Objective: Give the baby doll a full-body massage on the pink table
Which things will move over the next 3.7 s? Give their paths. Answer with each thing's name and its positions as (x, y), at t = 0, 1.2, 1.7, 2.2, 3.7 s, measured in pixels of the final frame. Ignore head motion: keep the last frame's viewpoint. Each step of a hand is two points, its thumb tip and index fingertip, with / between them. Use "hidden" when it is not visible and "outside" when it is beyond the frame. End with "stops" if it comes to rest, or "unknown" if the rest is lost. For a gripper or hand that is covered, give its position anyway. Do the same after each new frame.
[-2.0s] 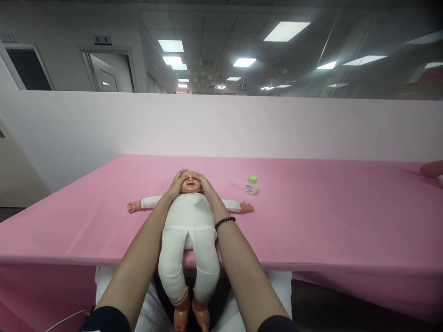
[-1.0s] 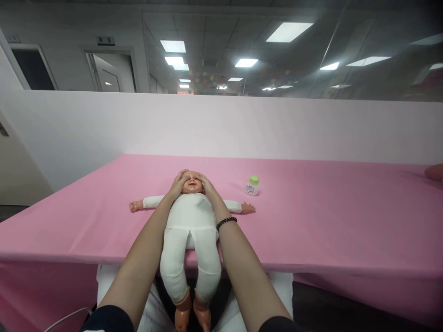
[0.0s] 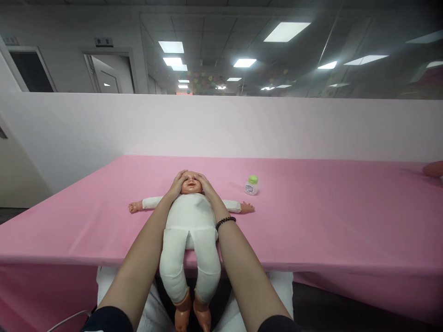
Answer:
left hand: (188, 176)/(188, 171) (187, 175)/(187, 171) (189, 177)/(187, 171) (189, 179)/(187, 171) (193, 191)/(186, 170)

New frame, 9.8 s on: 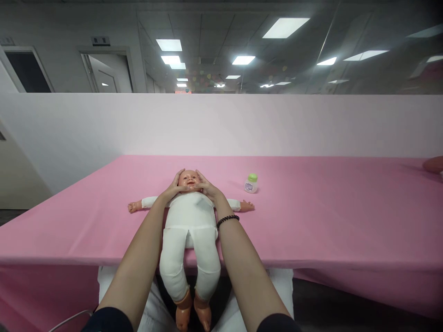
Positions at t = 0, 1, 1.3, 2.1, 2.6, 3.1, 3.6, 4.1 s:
left hand: (191, 187)/(185, 169) (193, 189)/(186, 169) (191, 188)/(185, 169) (190, 187)/(185, 169) (192, 189)/(186, 169) (191, 187)/(185, 169) (190, 188)/(185, 169) (182, 176)/(179, 170)
right hand: (194, 186)/(195, 172) (194, 177)/(192, 174) (193, 185)/(195, 172) (192, 187)/(197, 172) (192, 186)/(195, 173) (192, 185)/(195, 172) (193, 185)/(196, 172) (203, 172)/(203, 171)

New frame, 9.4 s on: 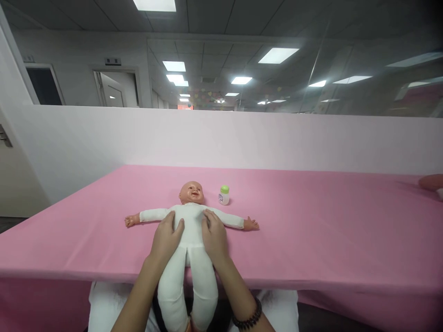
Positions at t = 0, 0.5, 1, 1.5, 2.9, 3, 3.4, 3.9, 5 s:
left hand: (182, 219)/(177, 212) (190, 226)/(187, 210) (181, 223)/(186, 218) (181, 221)/(179, 210) (189, 225)/(188, 210) (187, 223)/(184, 210) (187, 226)/(192, 222) (190, 225)/(189, 210) (191, 229)/(190, 211)
right hand: (204, 218)/(202, 211) (191, 223)/(190, 210) (198, 221)/(191, 222) (198, 220)/(200, 209) (192, 223)/(191, 210) (194, 222)/(195, 209) (198, 221)/(191, 226) (194, 224)/(190, 211) (193, 227)/(185, 215)

